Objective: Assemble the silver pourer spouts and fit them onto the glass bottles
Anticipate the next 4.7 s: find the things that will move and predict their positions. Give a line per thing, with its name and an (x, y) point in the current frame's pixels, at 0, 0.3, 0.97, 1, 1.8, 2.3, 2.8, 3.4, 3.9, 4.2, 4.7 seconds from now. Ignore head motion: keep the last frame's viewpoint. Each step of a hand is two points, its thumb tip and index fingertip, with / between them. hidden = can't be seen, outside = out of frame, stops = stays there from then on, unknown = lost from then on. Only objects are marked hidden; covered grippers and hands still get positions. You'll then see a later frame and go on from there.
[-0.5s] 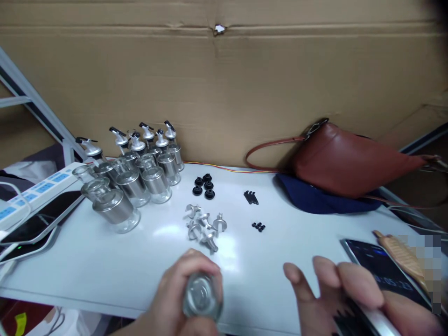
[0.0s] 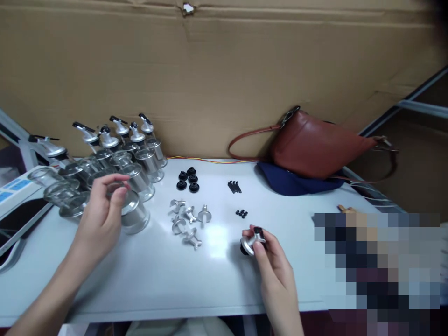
glass bottle with steel sleeve: (130, 209) (124, 201) stops
silver pourer spout body: (250, 244) (246, 244) (227, 255) (226, 254) (217, 265) (215, 263) (218, 263) (218, 272) (218, 255) (215, 240) (218, 245)
black pourer lever: (260, 234) (252, 236) (234, 242) (233, 241) (224, 244) (221, 247) (222, 247) (239, 234) (247, 186) (247, 186) (232, 184)
small black spout tip: hidden hidden hidden hidden hidden hidden hidden (219, 251) (224, 240) (218, 226) (225, 230)
left hand: (126, 185)/(128, 174) (133, 188)/(124, 185) (236, 270)/(230, 259) (235, 267)/(229, 260) (231, 283)/(219, 277) (232, 285)/(217, 278) (230, 283)/(219, 275) (231, 296)/(224, 280) (230, 267)/(221, 264) (221, 242)/(220, 250) (220, 242)/(222, 251)
right hand: (255, 240)/(249, 231) (251, 240)/(243, 229) (232, 252)/(226, 235) (230, 252)/(224, 233) (228, 266)/(213, 245) (223, 262)/(213, 245) (226, 259)/(214, 244) (248, 231)/(236, 240) (252, 182)/(252, 185) (251, 190)/(248, 191) (227, 201)/(233, 213)

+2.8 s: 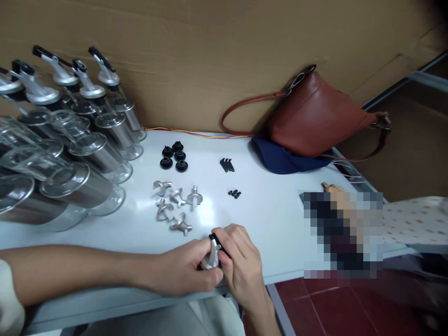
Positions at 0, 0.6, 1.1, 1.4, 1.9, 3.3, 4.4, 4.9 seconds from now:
silver pourer spout body: (212, 257) (211, 263) (211, 245) (208, 229) (211, 234) (214, 241) (218, 230) (217, 189)
black pourer lever: (220, 245) (238, 224) (241, 165) (240, 164) (233, 165) stops
small black spout tip: hidden (211, 240) (218, 229) (210, 213) (219, 217) (240, 190) hidden hidden
black ribbed stopper: hidden hidden hidden hidden hidden hidden (202, 232) (207, 189)
left hand: (227, 278)/(213, 268) (227, 291)/(217, 270) (227, 261)/(213, 253) (216, 233)/(212, 239) (215, 232)/(215, 239) (222, 244)/(220, 246) (228, 235)/(210, 225) (213, 193)/(206, 186)
right hand: (222, 254)/(206, 234) (245, 217)/(231, 226) (245, 160)/(245, 164) (244, 168)/(240, 169) (224, 185)/(228, 197) (240, 187)/(244, 191) (233, 208)/(236, 207) (217, 183)/(223, 206)

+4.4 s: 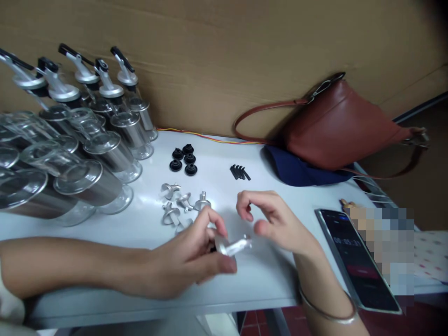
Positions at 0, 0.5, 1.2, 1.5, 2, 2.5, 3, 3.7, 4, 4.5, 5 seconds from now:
silver pourer spout body: (230, 246) (230, 200) (239, 205) (228, 208) (228, 206) (232, 215) (221, 212) (274, 177) (262, 172) (225, 192) (209, 209)
black ribbed stopper: (212, 246) (220, 199) (232, 206) (222, 208) (219, 205) (223, 213) (216, 212) (204, 167) (200, 178) (195, 177) (195, 177)
bunch of silver spout bodies: (182, 205) (182, 205) (182, 205) (182, 205) (182, 205) (182, 205) (182, 205) (182, 205) (182, 205) (195, 213) (196, 218)
left hand: (243, 256)/(220, 239) (227, 205)/(218, 195) (227, 212)/(215, 198) (217, 207)/(213, 204) (216, 202)/(201, 206) (221, 205)/(203, 217) (209, 199)/(203, 209) (202, 169)/(197, 169) (190, 176)/(196, 178) (193, 224)/(194, 189) (187, 232)/(200, 200)
right hand: (250, 226)/(249, 221) (231, 194)/(234, 218) (238, 196)/(238, 224) (228, 203)/(227, 230) (227, 211)/(221, 218) (237, 214)/(228, 216) (221, 205)/(232, 227) (277, 187)/(264, 176) (267, 182)/(257, 173) (229, 198)/(227, 198) (215, 227)/(211, 217)

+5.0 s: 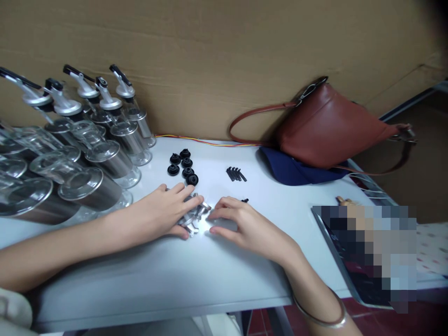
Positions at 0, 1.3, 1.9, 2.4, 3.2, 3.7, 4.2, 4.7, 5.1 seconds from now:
bunch of silver spout bodies: (194, 219) (190, 227) (191, 224) (173, 223) stops
steel-sleeved glass bottle with pourer: hidden hidden hidden hidden hidden outside (9, 147) outside outside
glass bottle with steel sleeve: (130, 143) (130, 143) (130, 143) (130, 143) (130, 143) (130, 143) (130, 143) (125, 138) (107, 167)
silver pourer spout with black lever: (109, 100) (109, 100) (109, 100) (109, 100) (109, 100) (109, 100) (109, 100) (110, 102) (48, 81)
left hand: (186, 234)/(198, 203) (176, 237)/(192, 209) (173, 234)/(190, 206) unknown
right hand: (212, 228)/(208, 219) (214, 241)/(206, 232) (215, 241)/(204, 229) (217, 222)/(225, 231) (206, 215)/(216, 225) (194, 209)/(207, 220) (126, 131)/(119, 109) (101, 113)/(111, 105) (16, 122)/(49, 87)

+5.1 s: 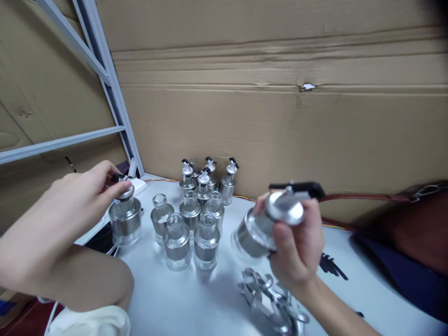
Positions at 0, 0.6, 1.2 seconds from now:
steel-sleeved glass bottle with pourer: (126, 218) (158, 229) (174, 212)
glass bottle with steel sleeve: (255, 235) (200, 268) (207, 244)
silver pourer spout with black lever: (286, 205) (207, 244) (210, 215)
left hand: (129, 181)/(116, 191) (160, 197)/(150, 199) (180, 189)/(172, 189)
right hand: (271, 221)/(268, 199) (201, 266)/(201, 215) (204, 230)/(208, 196)

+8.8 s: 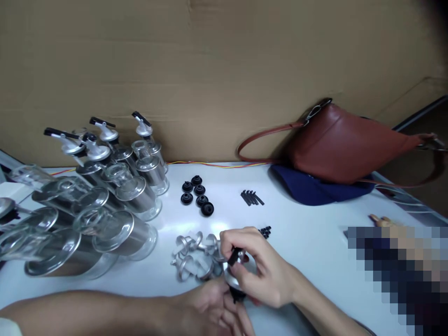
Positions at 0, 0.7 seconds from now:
silver pourer spout with black lever: (237, 269) (227, 288)
left hand: outside/(254, 316) (241, 329)/(246, 335)
right hand: (236, 269)/(239, 265) (229, 288)/(241, 288)

